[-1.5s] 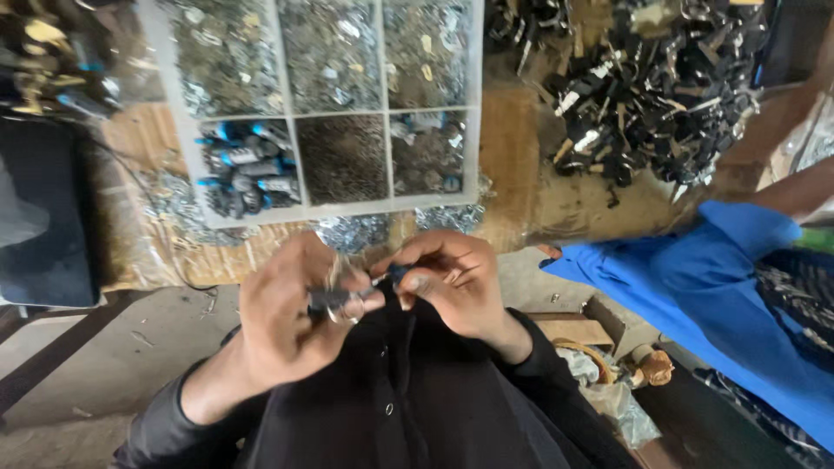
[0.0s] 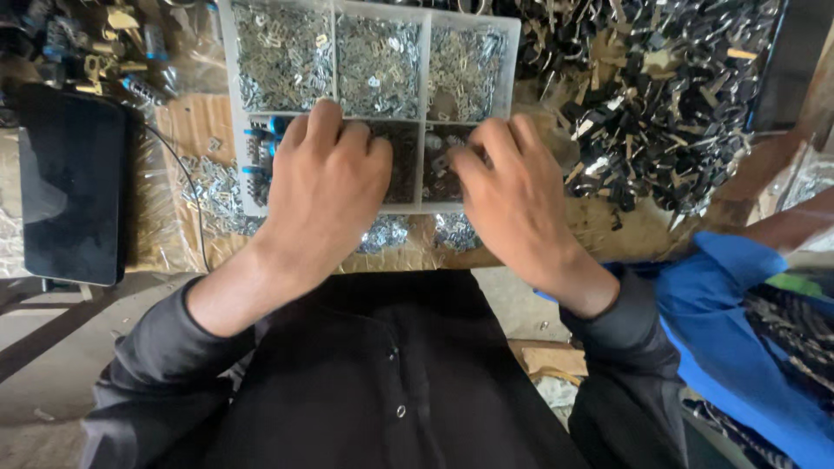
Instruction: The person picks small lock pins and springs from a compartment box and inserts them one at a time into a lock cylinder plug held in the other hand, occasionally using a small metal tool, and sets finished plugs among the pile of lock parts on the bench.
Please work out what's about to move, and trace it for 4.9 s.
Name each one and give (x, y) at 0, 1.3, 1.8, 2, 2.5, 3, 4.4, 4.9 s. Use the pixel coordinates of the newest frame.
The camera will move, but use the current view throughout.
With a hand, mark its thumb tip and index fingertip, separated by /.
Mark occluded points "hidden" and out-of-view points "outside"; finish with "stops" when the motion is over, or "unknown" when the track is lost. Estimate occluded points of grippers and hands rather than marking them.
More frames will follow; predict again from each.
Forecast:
grey lock plug with blue cap: (443, 163) (437, 166) (431, 175) (432, 177) (430, 183) (437, 175) (430, 182) (429, 181)
left hand: (368, 172)/(364, 171) (384, 181)/(387, 163) (411, 181)/(410, 165) (413, 181)/(408, 171) (416, 190)/(409, 171) (411, 181)/(407, 166) (406, 185)/(392, 167) (405, 172)/(385, 164)
right hand: (463, 179)/(453, 155) (423, 193)/(445, 151) (418, 195)/(441, 162) (421, 197)/(443, 167) (418, 202)/(438, 174) (426, 199)/(451, 164) (416, 200)/(443, 172) (413, 197)/(437, 167)

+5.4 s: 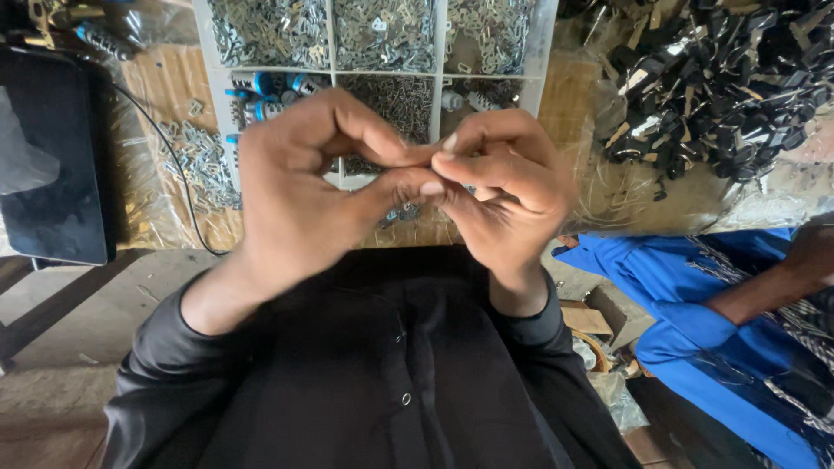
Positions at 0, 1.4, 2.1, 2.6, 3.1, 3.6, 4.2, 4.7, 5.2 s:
grey lock plug with blue cap: hidden (451, 134) (459, 119) (454, 135) (445, 154) (461, 114) (454, 120) (446, 130) (450, 122)
left hand: (429, 168)/(396, 149) (428, 140)/(413, 127) (419, 132)/(414, 113) (421, 145)/(415, 140) (426, 162)/(413, 137) (409, 124)/(410, 98) (399, 138)/(397, 128) (428, 139)/(427, 126) (407, 125)/(404, 113)
right hand: (419, 180)/(444, 154) (434, 153)/(464, 131) (439, 144)/(476, 107) (433, 152)/(465, 123) (431, 167)/(461, 130) (442, 142)/(479, 99) (435, 147)/(469, 107) (430, 149)/(457, 122) (432, 147)/(466, 108)

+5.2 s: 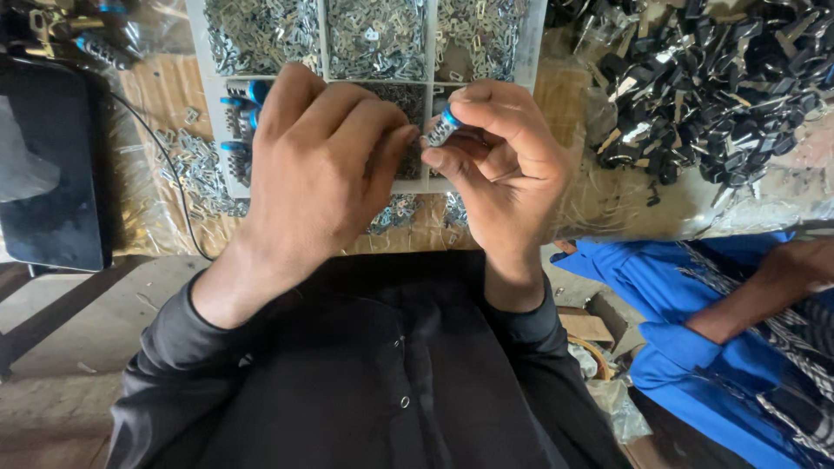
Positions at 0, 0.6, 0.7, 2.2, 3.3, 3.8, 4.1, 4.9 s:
grey lock plug with blue cap: (442, 129) (443, 138) (441, 140) (490, 145) (461, 263) (630, 289) (549, 212) (489, 287)
black-headed keys on a ring: hidden hidden hidden hidden hidden (566, 256) (504, 238) (511, 219)
left hand: (400, 132)/(396, 120) (420, 140)/(414, 125) (427, 141)/(417, 133) (366, 147)/(372, 124) unknown
right hand: (425, 153)/(457, 115) (420, 159)/(458, 133) (419, 159)/(458, 134) (471, 181)/(512, 135) (445, 280)/(471, 260) (594, 288)/(651, 283) (528, 225)/(572, 210) (472, 306)/(507, 275)

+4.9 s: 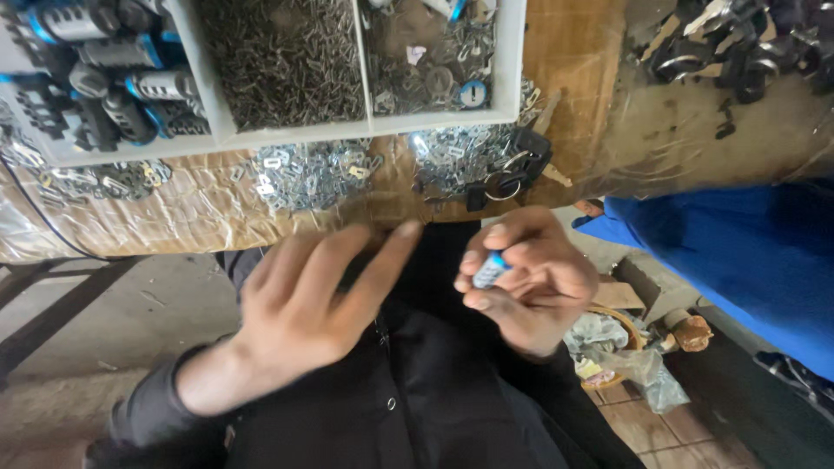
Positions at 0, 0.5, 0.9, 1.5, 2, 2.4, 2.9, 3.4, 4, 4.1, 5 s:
grey lock plug with blue cap: (490, 271) (456, 299) (405, 282) (354, 315) (389, 290) (410, 291) (379, 290) (370, 301) (461, 304) (452, 297) (383, 284)
left hand: (369, 250)/(394, 222) (379, 235)/(414, 206) (324, 266)/(320, 264) (335, 313)/(336, 294) (295, 244)/(309, 229) (305, 239)/(301, 229) (341, 286)/(338, 285) (358, 324)/(359, 300) (384, 232)/(393, 216) (368, 249)/(365, 243) (335, 302)/(334, 292)
right hand: (470, 296)/(514, 252) (440, 327)/(470, 290) (404, 308)/(415, 262) (364, 342)/(361, 306) (383, 320)/(394, 272) (407, 319)/(418, 275) (380, 319)/(382, 274) (378, 333)/(375, 293) (449, 336)/(469, 287) (445, 334)/(463, 283) (383, 316)/(389, 259)

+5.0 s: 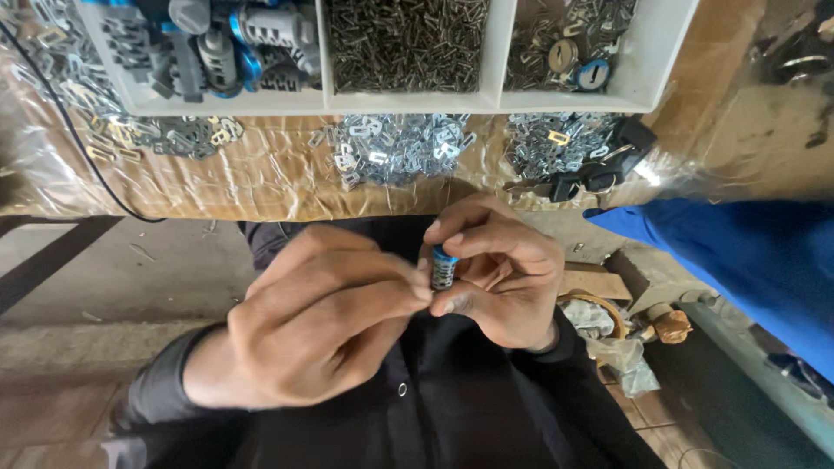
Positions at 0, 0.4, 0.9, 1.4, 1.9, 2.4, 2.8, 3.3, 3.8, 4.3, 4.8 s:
grey lock plug with blue cap: (443, 268) (413, 268) (354, 285) (401, 302) (394, 291) (397, 257) (388, 299) (392, 283) (419, 268) (388, 288) (372, 287)
left hand: (401, 286)/(411, 278) (385, 297)/(384, 284) (293, 249)/(260, 198) (306, 215)/(250, 152) (290, 239)/(287, 226) (370, 287)/(353, 275) (353, 290)/(331, 234) (309, 227)/(279, 181) (328, 249)/(328, 253) (357, 314)/(372, 311) (283, 234)/(266, 190)
right hand: (439, 301)/(454, 243) (413, 311)/(415, 257) (357, 328)/(348, 270) (404, 334)/(403, 278) (397, 323)/(399, 266) (400, 292)/(403, 236) (392, 331)/(386, 287) (399, 316)/(401, 267) (416, 297)/(426, 243) (390, 317)/(386, 265) (380, 321)/(372, 253)

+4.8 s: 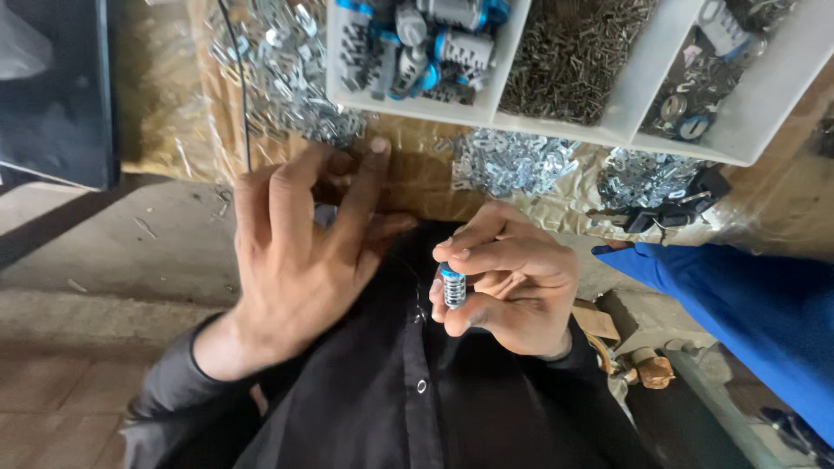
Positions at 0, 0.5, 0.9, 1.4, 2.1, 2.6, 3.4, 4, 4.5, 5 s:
grey lock plug with blue cap: (453, 287) (502, 273) (469, 320) (680, 296) (551, 334) outside hidden hidden hidden hidden
black-headed keys on a ring: (678, 207) (678, 207) (678, 207) (709, 213) (539, 374) outside hidden hidden hidden hidden
grey lock plug with blue cap: (723, 29) (723, 29) (723, 29) (723, 29) (723, 29) (723, 29) (682, 19) (690, 37) (674, 68) (659, 72)
left hand: (376, 227)/(384, 184) (447, 255)/(464, 253) (436, 308)/(464, 294) (638, 235)/(670, 226) (497, 323)/(532, 311) (684, 108)/(688, 93) (546, 43)/(548, 24) (687, 24)/outside (709, 20)/outside (711, 37)/outside
right hand: (455, 319)/(459, 256) (495, 308)/(513, 249) (480, 333)/(481, 286) (673, 308)/(688, 294) (601, 332)/(596, 307) outside (768, 3)/outside (696, 74)/outside (689, 86)/(767, 7) (668, 90)/(741, 33)

